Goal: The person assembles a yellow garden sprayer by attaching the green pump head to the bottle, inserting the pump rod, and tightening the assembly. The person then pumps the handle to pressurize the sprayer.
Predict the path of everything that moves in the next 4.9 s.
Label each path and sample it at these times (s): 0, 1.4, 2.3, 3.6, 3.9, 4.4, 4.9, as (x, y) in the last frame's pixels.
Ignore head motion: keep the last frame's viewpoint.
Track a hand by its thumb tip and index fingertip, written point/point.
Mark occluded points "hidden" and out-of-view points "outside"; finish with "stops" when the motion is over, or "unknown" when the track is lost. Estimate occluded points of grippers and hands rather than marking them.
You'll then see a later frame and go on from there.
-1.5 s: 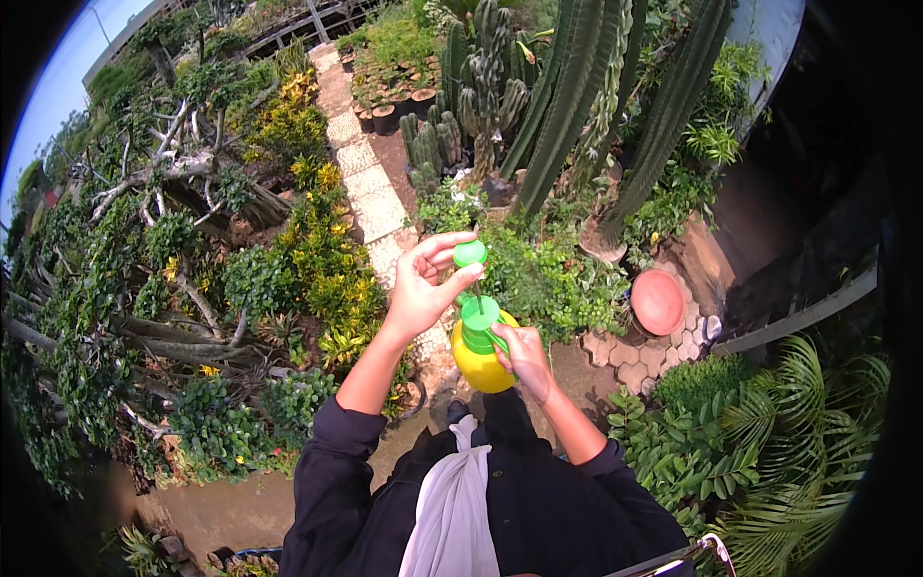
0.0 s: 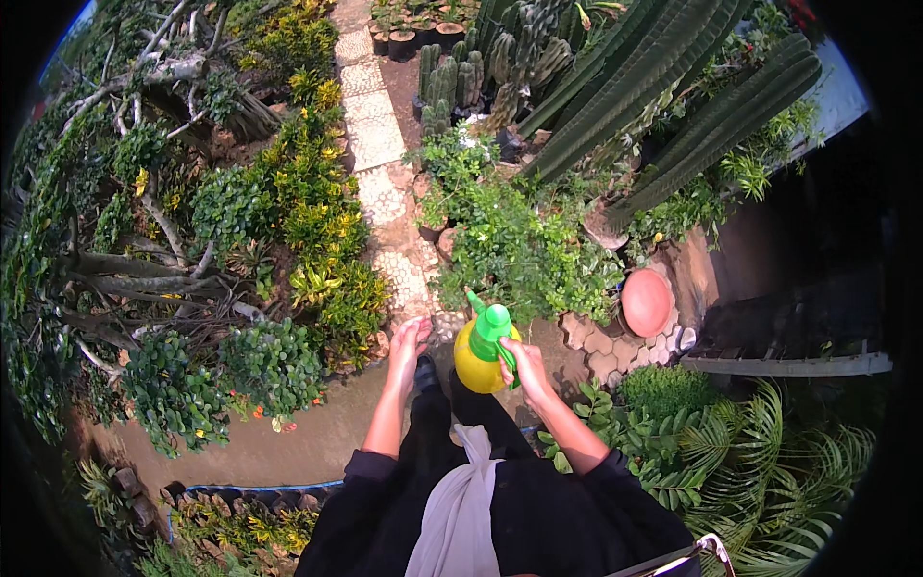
yellow sprayer bottle: (483, 361) (409, 299) (417, 335) (418, 347) stops
green sprayer pump head with plunger: (492, 329) (418, 317) (420, 318) (422, 311) stops
left hand: (415, 321)/(425, 318) (430, 331)/(405, 311) (434, 322)/(412, 303) (389, 320)/(386, 313) stops
right hand: (502, 341)/(502, 361) (426, 334)/(421, 325) (428, 320)/(416, 314) (419, 296)/(429, 298) (408, 311)/(408, 299) (443, 333)/(444, 326) (414, 321)/(416, 297)

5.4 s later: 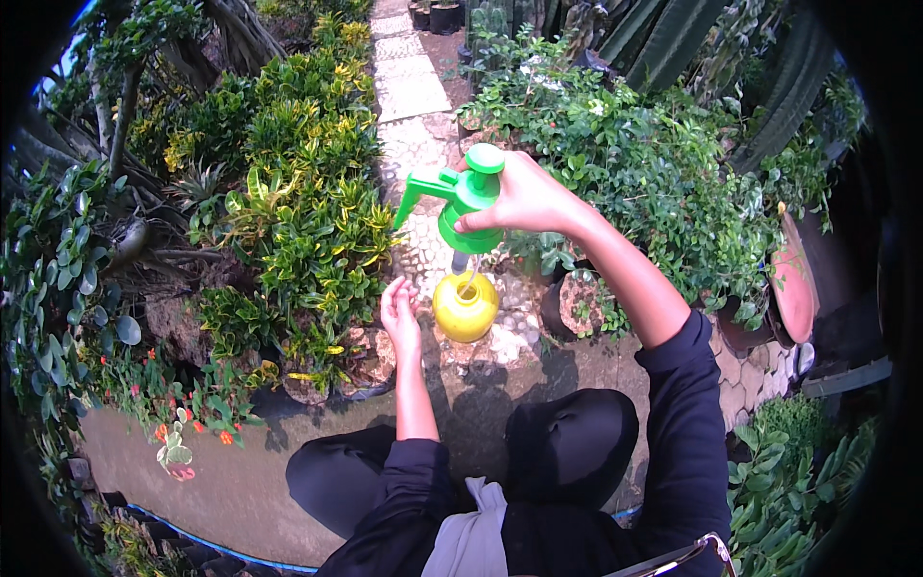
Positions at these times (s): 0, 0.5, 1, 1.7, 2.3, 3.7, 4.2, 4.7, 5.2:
green sprayer pump head with plunger: (470, 211) (579, 163) (533, 246) (542, 265) (570, 273) (605, 269) (562, 234) (525, 218) (463, 259)
left hand: (401, 289)/(401, 277) (418, 279)/(415, 267) (447, 269)/(456, 253) (459, 263)/(476, 255) (486, 267)/(498, 261) (395, 273)/(398, 261) (460, 312)/(458, 296) (468, 299)/(462, 279) (447, 294)/(444, 276)
right hand: (467, 229)/(465, 178) (586, 151)/(589, 133) (544, 242)/(543, 215) (614, 241)/(611, 255) (626, 251)/(620, 263) (655, 227)/(655, 241) (604, 177)/(610, 194) (548, 155)/(562, 166) (457, 221)/(467, 215)

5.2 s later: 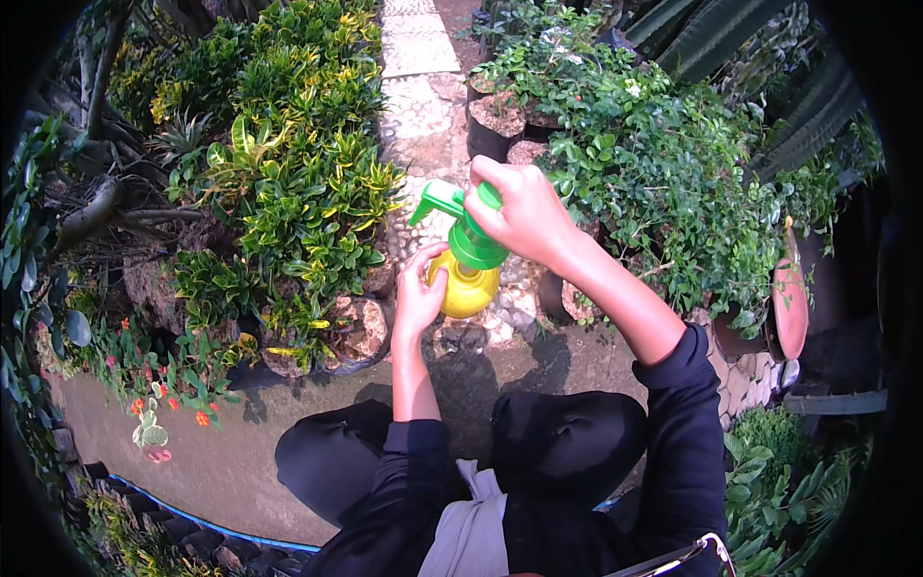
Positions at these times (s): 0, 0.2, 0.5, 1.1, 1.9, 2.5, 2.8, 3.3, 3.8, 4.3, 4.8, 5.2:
green sprayer pump head with plunger: (475, 235) (464, 256) (463, 262) (464, 260) (450, 257) (476, 241) (477, 219) (482, 220) (487, 208) (479, 204) (469, 203) (455, 206)
left hand: (446, 268)/(444, 248) (477, 275)/(465, 253) (488, 276)/(452, 245) (493, 273)/(469, 247) (492, 269)/(464, 242) (498, 258)/(476, 230) (489, 238)/(474, 210) (493, 240)/(477, 214) (493, 225)/(482, 197) (488, 223)/(474, 194) (488, 220)/(471, 195) (476, 215)/(457, 186)
right hand: (472, 191)/(483, 185) (457, 219)/(469, 212) (459, 231)/(468, 223) (456, 221)/(469, 215) (452, 243)/(460, 238) (463, 162)/(482, 159) (460, 104)/(473, 98) (474, 54)/(464, 30) (470, 17)/outside (457, 5)/outside (431, 98)/(452, 100) (430, 161)/(425, 151)

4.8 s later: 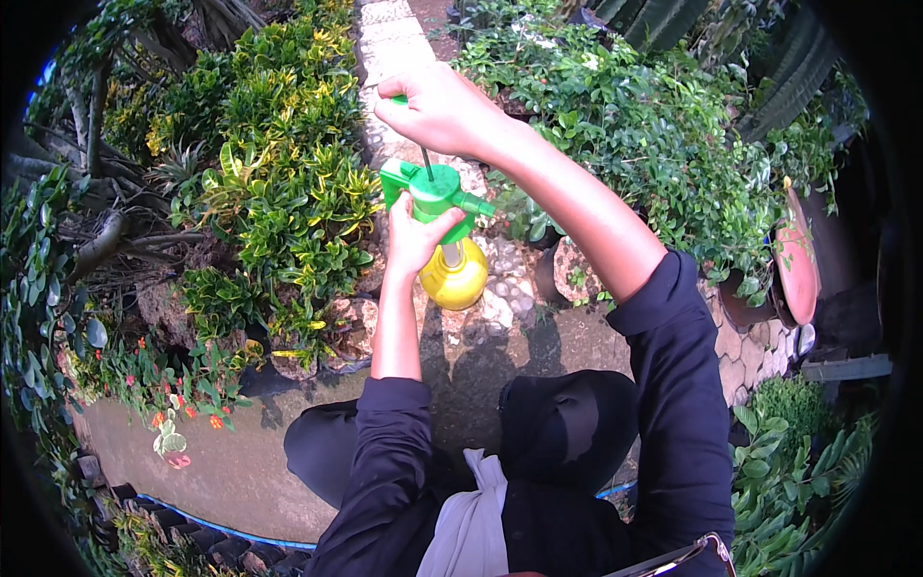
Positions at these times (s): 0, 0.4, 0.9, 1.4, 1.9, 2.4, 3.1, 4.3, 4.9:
green sprayer pump head with plunger: (437, 196) (427, 201) (438, 242) (450, 239) (448, 242) (433, 242) (437, 252) (449, 190) (445, 189)
left hand: (460, 210)/(445, 189) (449, 207)/(431, 183) (469, 253)/(447, 226) (465, 255)/(451, 234) (462, 257)/(452, 238) (466, 254)/(447, 228) (467, 264)/(446, 239) (469, 205)/(444, 182) (466, 202)/(442, 181)
right hand: (382, 105)/(405, 103) (394, 162)/(393, 153) (426, 220)/(438, 216) (420, 157)/(437, 159) (409, 147)/(430, 148) (422, 220)/(433, 218) (428, 235)/(436, 230) outside outside

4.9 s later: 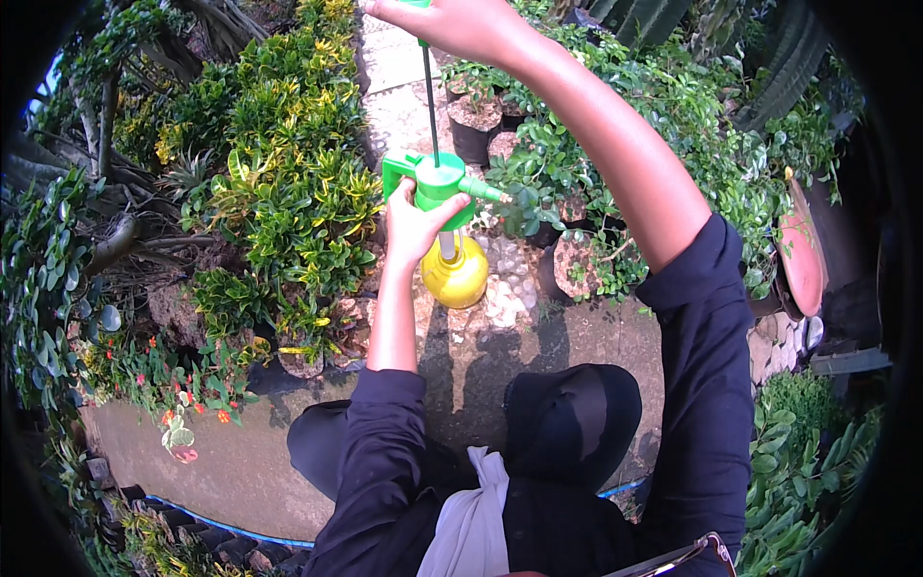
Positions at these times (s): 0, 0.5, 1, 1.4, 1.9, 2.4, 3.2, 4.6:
green sprayer pump head with plunger: (440, 186) (450, 245) (448, 247) (439, 257) (449, 250) (446, 248) (449, 249) (440, 186)
left hand: (462, 199)/(441, 181) (472, 258)/(453, 238) (473, 264)/(448, 243) (473, 263)/(444, 240) (474, 263)/(449, 240) (473, 264)/(450, 243) (476, 263)/(451, 242) (462, 197)/(443, 175)
right hand: (379, 0)/(413, 2) (414, 157)/(431, 151) (410, 172)/(428, 168) (426, 239)/(431, 233) (416, 203)/(429, 198) (407, 187)/(424, 185) (425, 212)/(434, 208) (400, 15)/(404, 6)

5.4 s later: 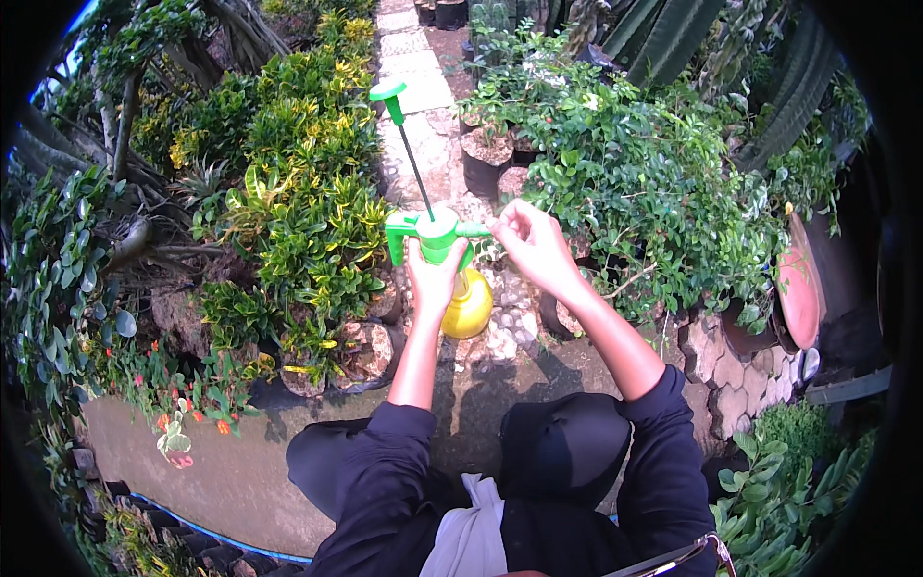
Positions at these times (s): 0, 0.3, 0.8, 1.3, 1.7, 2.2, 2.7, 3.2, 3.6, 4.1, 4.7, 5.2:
green sprayer pump head with plunger: (440, 237) (446, 248) (440, 259) (451, 251) (451, 247) (445, 249) (443, 253) (439, 259) (438, 260) (443, 259) (400, 256) (411, 258)
left hand: (463, 240)/(439, 227) (461, 254)/(434, 238) (397, 285)/(409, 304) (419, 237)/(433, 265) (422, 242)/(433, 261) (418, 245)/(429, 263) (409, 250)/(425, 271) (404, 260)/(420, 279) (407, 262)/(421, 281) (410, 262)/(426, 280) (363, 253)/(383, 267) (379, 252)/(397, 268)
right hand: (495, 228)/(503, 232) (469, 256)/(476, 249) (447, 248)/(454, 237) (467, 227)/(453, 228) (482, 216)/(458, 224) (482, 220)/(455, 227) (475, 230)/(453, 230) (466, 204)/(460, 210) (467, 208)/(461, 213) (468, 207)/(466, 213) (356, 230)/(351, 213) (375, 234)/(367, 213)

